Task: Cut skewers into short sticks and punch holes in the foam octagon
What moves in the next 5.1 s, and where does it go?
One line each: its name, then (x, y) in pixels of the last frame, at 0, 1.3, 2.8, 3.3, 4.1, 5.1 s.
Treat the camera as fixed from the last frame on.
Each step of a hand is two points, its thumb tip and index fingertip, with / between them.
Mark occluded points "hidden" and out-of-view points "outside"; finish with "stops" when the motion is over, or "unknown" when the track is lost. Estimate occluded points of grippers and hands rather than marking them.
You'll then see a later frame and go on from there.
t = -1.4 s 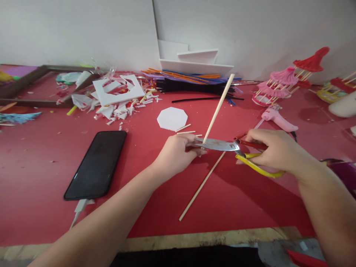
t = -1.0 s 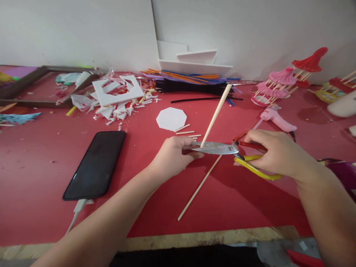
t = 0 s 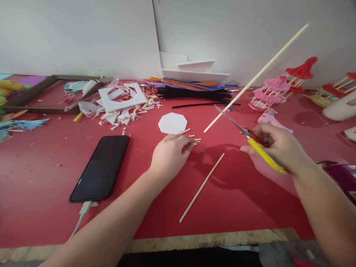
scissors with red and yellow handles: (249, 136) (226, 155) (227, 157) (226, 154) (226, 152) (231, 136)
long wooden skewer: (253, 82) (244, 118) (242, 118) (245, 114) (241, 113) (222, 136)
left hand: (192, 145)/(194, 145) (203, 149)/(204, 152) (203, 150)/(206, 154) (208, 147)/(204, 162) (206, 148)/(205, 161) (198, 151)/(199, 155)
right hand: (241, 149)/(257, 143) (229, 165)/(230, 161) (222, 166)/(230, 163) (218, 168)/(231, 162) (221, 167)/(232, 158) (232, 152)/(226, 150)

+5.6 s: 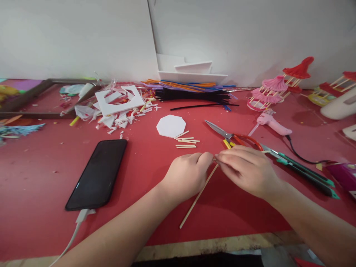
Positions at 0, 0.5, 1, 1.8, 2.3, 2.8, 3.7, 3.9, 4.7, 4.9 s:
long wooden skewer: (218, 158) (218, 160) (218, 160) (218, 160) (218, 160) (222, 164) (261, 179) (286, 142) (229, 141) (226, 141)
short wooden stick: hidden hidden hidden hidden hidden hidden (212, 156) (214, 160) (218, 162) (219, 162)
left hand: (198, 167)/(204, 168) (202, 167)/(205, 171) (203, 167)/(204, 172) (202, 168)/(205, 172) (201, 166)/(204, 169) (203, 167)/(205, 174) (211, 157)/(215, 160) (209, 163)/(218, 164) (212, 167)/(214, 166) (213, 165)/(214, 164)
right hand: (222, 161)/(218, 161) (222, 163)/(220, 164) (223, 164)/(220, 165) (222, 164)/(219, 166) (224, 162)/(218, 163) (228, 164)/(220, 166) (239, 145)/(228, 142) (235, 140)/(232, 140) (217, 155)/(214, 151) (218, 155)/(212, 151)

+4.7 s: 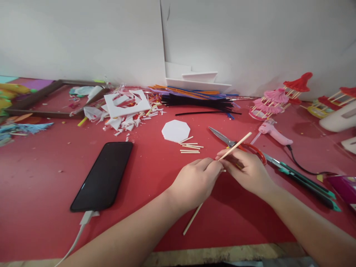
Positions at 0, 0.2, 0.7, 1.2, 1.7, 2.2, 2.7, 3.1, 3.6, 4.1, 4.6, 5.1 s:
scissors with red and yellow handles: (233, 145) (233, 145) (233, 145) (233, 145) (233, 145) (233, 145) (233, 145) (233, 145) (234, 146) (257, 136) (243, 156) (241, 158)
long wooden skewer: (234, 148) (230, 148) (229, 150) (224, 152) (224, 152) (224, 151) (219, 150) (219, 150) (224, 151) (217, 149) (206, 143) (212, 147)
short wooden stick: (223, 168) (224, 169) (218, 164) (214, 159) (215, 161) (212, 163) (215, 158) (214, 159) (215, 160) (213, 160) hidden hidden
left hand: (216, 173)/(218, 172) (217, 171)/(218, 170) (209, 168)/(216, 167) (205, 164)/(211, 162) (206, 165)/(211, 164) (209, 159)/(215, 157) (213, 161)/(216, 161) (213, 163)/(216, 163) (214, 164)/(216, 165) (210, 164)/(213, 164) (202, 158)/(204, 159) (203, 160)/(208, 156)
right hand: (222, 161)/(218, 157) (222, 161)/(216, 157) (223, 162)/(217, 159) (221, 163)/(213, 162) (219, 165)/(212, 166) (217, 161)/(213, 163) (215, 161)/(216, 168) (212, 163)/(214, 168) (248, 161)/(246, 154) (254, 147)/(265, 144) (241, 165)/(256, 160) (239, 164)/(249, 155)

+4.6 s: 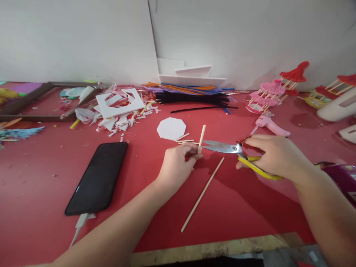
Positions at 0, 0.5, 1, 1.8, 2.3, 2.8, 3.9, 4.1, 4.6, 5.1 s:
scissors with red and yellow handles: (239, 151) (238, 153) (237, 153) (239, 147) (253, 134) (271, 119) (238, 138) (233, 141) (229, 154) (228, 155)
long wooden skewer: (201, 139) (208, 143) (209, 145) (215, 130) (241, 107) (271, 80) (236, 97) (222, 112) (228, 142) (230, 139)
long wooden skewer: (203, 194) (203, 194) (203, 194) (203, 194) (203, 194) (216, 173) (224, 97) stops
left hand: (199, 155)/(200, 156) (200, 157)/(204, 153) (199, 157)/(204, 156) (199, 153)/(202, 150) (191, 152)/(195, 149) (198, 183)/(203, 177) (218, 113)/(221, 110) (210, 129)/(207, 131) (207, 153)/(208, 154) (206, 152)/(209, 155)
right hand: (238, 160)/(253, 154) (237, 159)/(246, 149) (237, 158)/(245, 147) (235, 157)/(245, 152) unknown

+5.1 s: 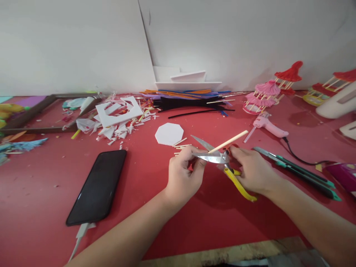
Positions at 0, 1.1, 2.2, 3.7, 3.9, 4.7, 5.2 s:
long wooden skewer: (225, 145) (227, 148) (232, 152) (228, 146) (228, 147) (225, 148) (222, 145)
left hand: (203, 158)/(206, 161) (207, 162)/(207, 167) (203, 170)/(208, 168) (203, 160)/(204, 163) (203, 160)/(205, 164) (198, 162)/(206, 170) (199, 158)/(205, 167)

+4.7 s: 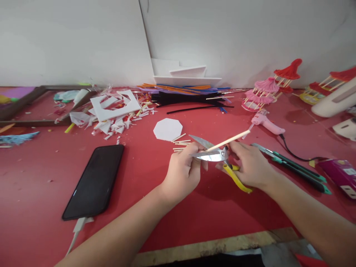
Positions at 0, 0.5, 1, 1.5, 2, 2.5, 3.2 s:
scissors with red and yellow handles: (225, 156) (224, 155) (231, 134) (228, 136) stops
long wooden skewer: (224, 143) (222, 140) (190, 122) (212, 141) (214, 150) (210, 155) (212, 158)
left hand: (197, 157)/(205, 164) (198, 152)/(204, 162) (187, 136)/(187, 141) (202, 151)/(202, 152) (201, 157)/(203, 158) (197, 164)/(202, 166) (198, 170)/(202, 167)
right hand: (221, 165)/(229, 156) (219, 163)/(228, 158) (228, 146)/(234, 144) (234, 146)/(236, 145) (226, 151)/(217, 142) (218, 159)/(213, 160) (220, 160)/(219, 164)

